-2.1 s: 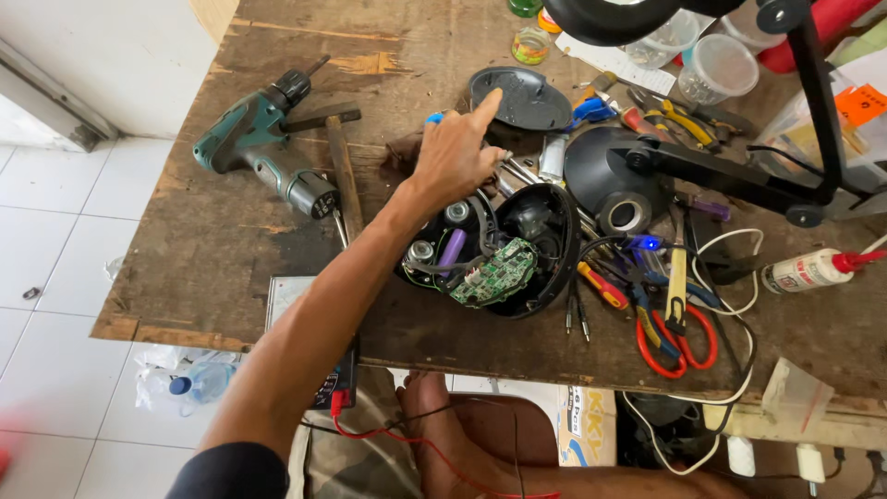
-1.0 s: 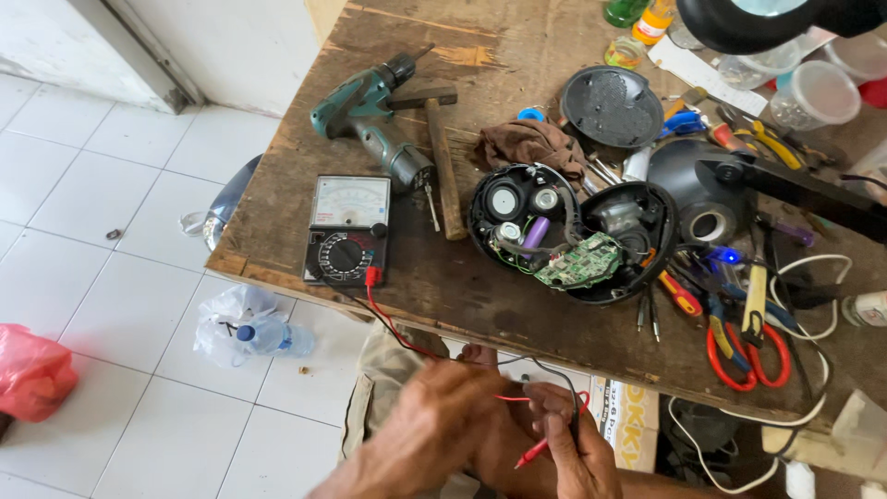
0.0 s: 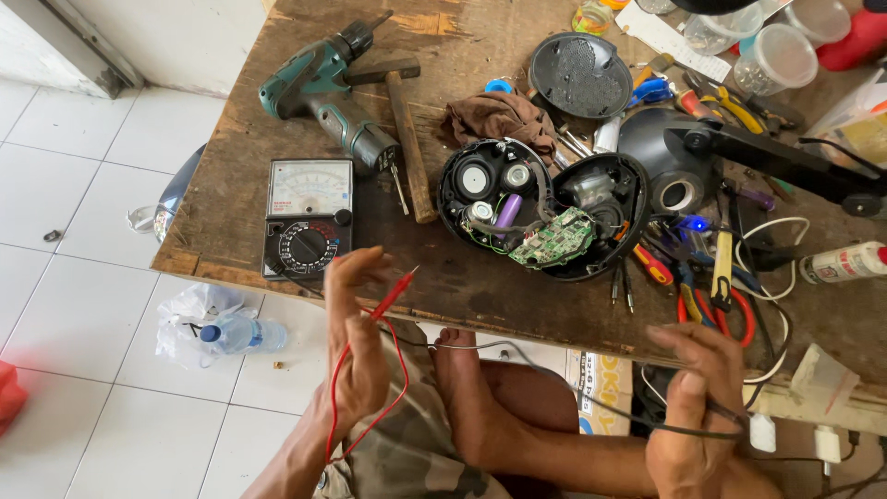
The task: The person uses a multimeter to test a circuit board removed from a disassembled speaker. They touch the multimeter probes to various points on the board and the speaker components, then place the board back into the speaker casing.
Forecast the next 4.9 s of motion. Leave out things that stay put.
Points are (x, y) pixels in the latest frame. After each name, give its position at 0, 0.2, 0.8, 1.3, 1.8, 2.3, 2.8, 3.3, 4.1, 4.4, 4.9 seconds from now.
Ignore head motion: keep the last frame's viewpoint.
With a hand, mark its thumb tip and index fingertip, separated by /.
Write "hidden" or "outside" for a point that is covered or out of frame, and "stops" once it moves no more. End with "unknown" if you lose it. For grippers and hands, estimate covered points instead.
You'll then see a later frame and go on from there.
red multimeter probe: (394, 294) (448, 267) (489, 234) (502, 258) (493, 265) (491, 262) (494, 263) (499, 265) stops
black multimeter probe: (710, 399) (672, 306) (627, 287) (609, 296) (564, 276) (559, 277) (558, 278) (555, 277) (554, 276) (550, 273) (546, 268)
left hand: (350, 321)/(380, 258) (463, 252)/(478, 253) (513, 242)/(515, 226) (523, 263)/(523, 250) (514, 270)/(515, 256) (510, 265)/(513, 253) (511, 266)/(515, 254) stops
right hand: (699, 376)/(658, 334) (670, 311)/(631, 308) (582, 261)/(576, 254) (580, 280)/(575, 261) (548, 270)/(551, 257) (539, 270)/(537, 258) (540, 269)/(536, 256) (539, 273)/(537, 259) (536, 269)/(533, 258) (534, 267)/(531, 257) (531, 260)/(529, 256)

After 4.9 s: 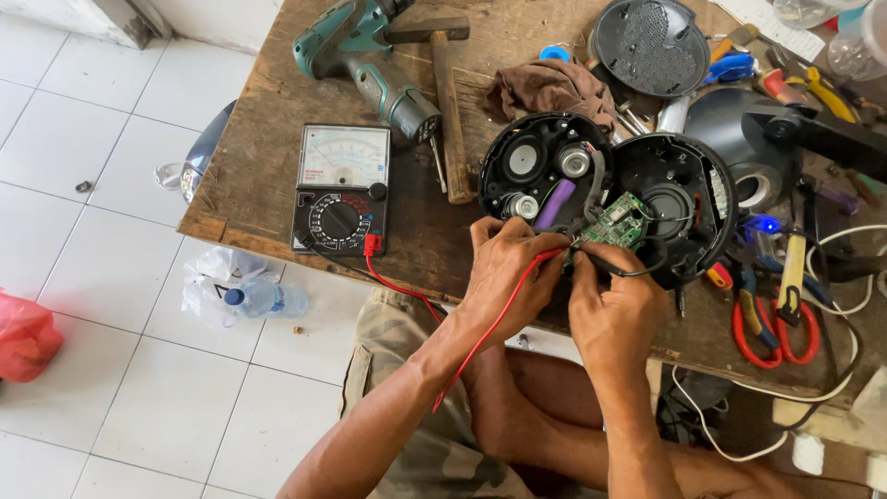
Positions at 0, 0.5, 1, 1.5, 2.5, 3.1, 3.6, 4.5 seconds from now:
red multimeter probe: (549, 254) (546, 255) (553, 257) (570, 278) (579, 280) (527, 256) (545, 265) (548, 257)
black multimeter probe: (599, 261) (602, 266) (603, 292) (606, 262) (612, 270) (590, 291) (601, 292) (599, 284)
left hand: (564, 259)/(567, 247) (562, 257)/(564, 248) (566, 248)/(568, 239) (575, 249)/(563, 251) (590, 244)/(581, 241) (547, 239)/(565, 222) (566, 262)/(571, 252) (562, 261)/(569, 250)
right hand: (582, 251)/(581, 246) (582, 254)/(583, 250) (585, 269)/(590, 243) (572, 288)/(581, 260) (574, 294)/(574, 261) (580, 281)/(587, 249) (586, 278)/(593, 267) (584, 270)/(589, 264)

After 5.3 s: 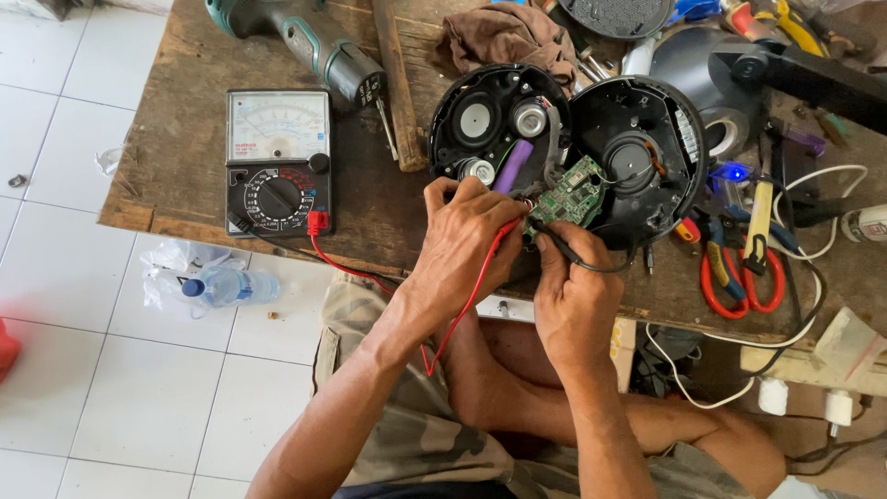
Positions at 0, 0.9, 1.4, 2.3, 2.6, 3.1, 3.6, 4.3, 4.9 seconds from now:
red multimeter probe: (510, 225) (507, 225) (507, 224) (493, 280) (509, 263) (489, 246) (456, 238) (502, 240) (506, 242)
black multimeter probe: (560, 245) (564, 243) (564, 242) (643, 337) (655, 347) (633, 291) (607, 273) (646, 292) (644, 292)
green circuit board: (570, 197) (567, 196) (567, 196) (567, 198) (569, 196) (555, 166) (525, 156) (562, 199) (563, 199)
left hand: (520, 229)/(527, 217) (521, 230)/(524, 220) (520, 229)/(524, 217) (515, 243)/(524, 217) (513, 231)/(533, 193) (512, 201)/(502, 207) (478, 190)/(473, 200) (507, 233)/(529, 232) (509, 248)/(524, 235)
right hand: (540, 232)/(549, 226) (540, 228)/(549, 223) (541, 227)/(548, 224) (629, 334)/(637, 309) (639, 317)/(616, 305) (604, 268)/(616, 251) (593, 245)/(600, 246) (633, 273)/(630, 254) (619, 276)/(630, 255)

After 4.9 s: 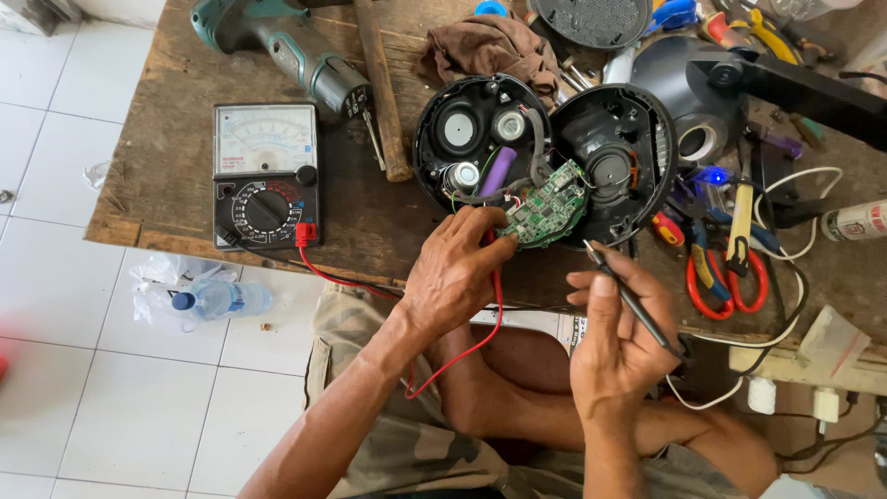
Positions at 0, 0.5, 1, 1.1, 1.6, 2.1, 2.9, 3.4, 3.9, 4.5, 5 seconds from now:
red multimeter probe: (493, 249) (474, 264) (451, 245) (448, 243) (441, 238) (460, 223) (463, 225) (456, 236) (447, 230) (443, 231) (480, 224)
black multimeter probe: (628, 297) (572, 294) (560, 296) (560, 297) (562, 298) (549, 297) (564, 291) (562, 290) (552, 293) stops
left hand: (497, 255)/(511, 243) (486, 241)/(508, 224) (458, 214)/(474, 190) (460, 208)/(473, 187) (461, 207)/(465, 181) (470, 208)/(472, 184) (467, 215)/(475, 194) (479, 215)/(476, 201) (473, 208)/(463, 201) (470, 207)/(470, 184) (503, 215)/(505, 191)
right hand: (604, 281)/(613, 261) (559, 265)/(551, 231) (547, 262)/(540, 234) (548, 264)/(541, 233) (548, 263)/(545, 229) (534, 258)/(543, 225) (549, 245)/(555, 235) (545, 249)/(553, 240) (539, 256)/(544, 243) (550, 265)/(534, 234) (547, 270)/(536, 230)

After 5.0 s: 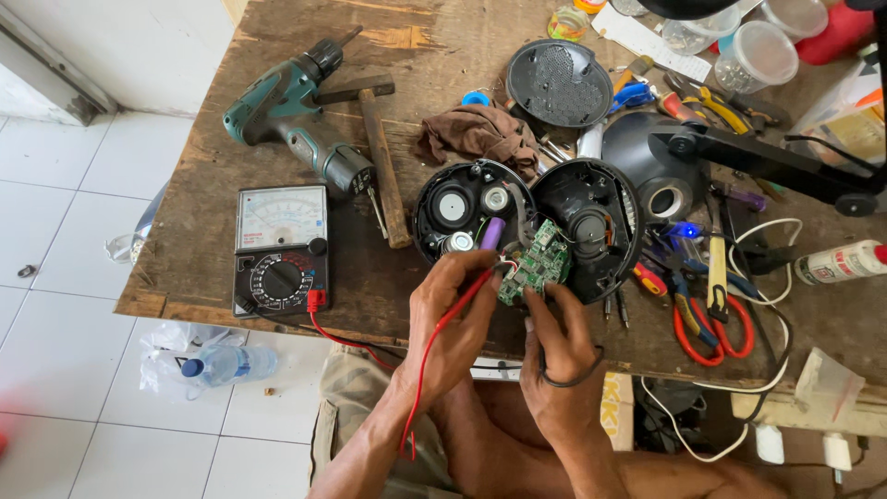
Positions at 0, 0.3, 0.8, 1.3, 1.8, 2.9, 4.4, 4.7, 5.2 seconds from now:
red multimeter probe: (475, 287) (483, 290) (486, 292) (489, 297) (491, 303) (497, 301) (501, 292) (502, 291) (477, 305)
black multimeter probe: (541, 349) (562, 333) (568, 312) (570, 313) (568, 317) (566, 312) (564, 300) (563, 298) (567, 309)
left hand: (495, 279)/(496, 257) (514, 286)/(512, 271) (505, 288)/(509, 277) (509, 293)/(513, 279) (513, 295)/(515, 278) (512, 296)/(517, 282) (514, 291)/(513, 285) (513, 291)/(515, 283) (496, 298)/(503, 283)
right hand: (540, 326)/(527, 289) (542, 316)/(545, 290) (538, 297)/(540, 286) (544, 297)/(545, 289) (545, 295)/(543, 290) (542, 290)/(541, 287) (530, 283)/(530, 284) (530, 284)/(531, 285) (536, 292)/(536, 287)

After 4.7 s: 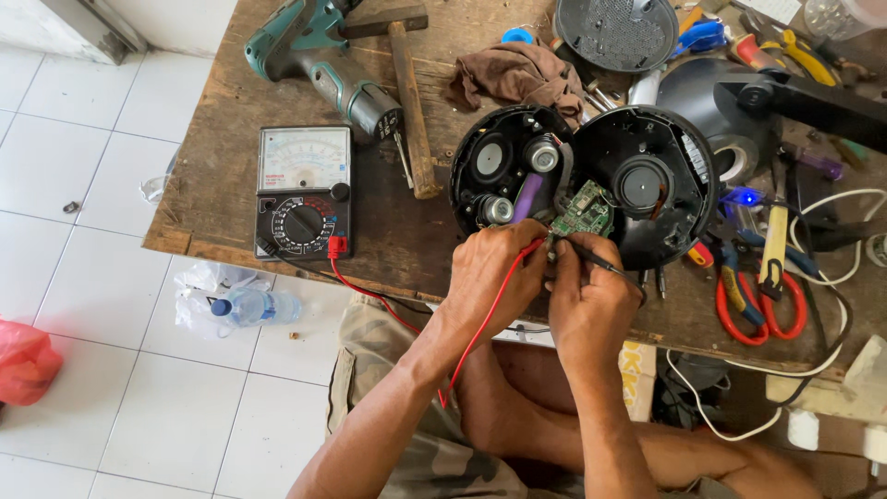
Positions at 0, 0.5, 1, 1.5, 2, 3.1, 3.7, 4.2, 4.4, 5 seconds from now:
red multimeter probe: (531, 248) (504, 261) (509, 266) stops
black multimeter probe: (597, 259) (600, 271) (603, 282) (604, 287) (602, 286) (599, 265) stops
left hand: (543, 249)/(545, 241) (524, 254)/(533, 239) (534, 260)/(537, 243) stops
right hand: (562, 242)/(563, 243) (568, 251)/(568, 246) (575, 260)/(574, 250) (578, 261)/(575, 251) (578, 261)/(576, 251) (567, 245)/(565, 243) stops

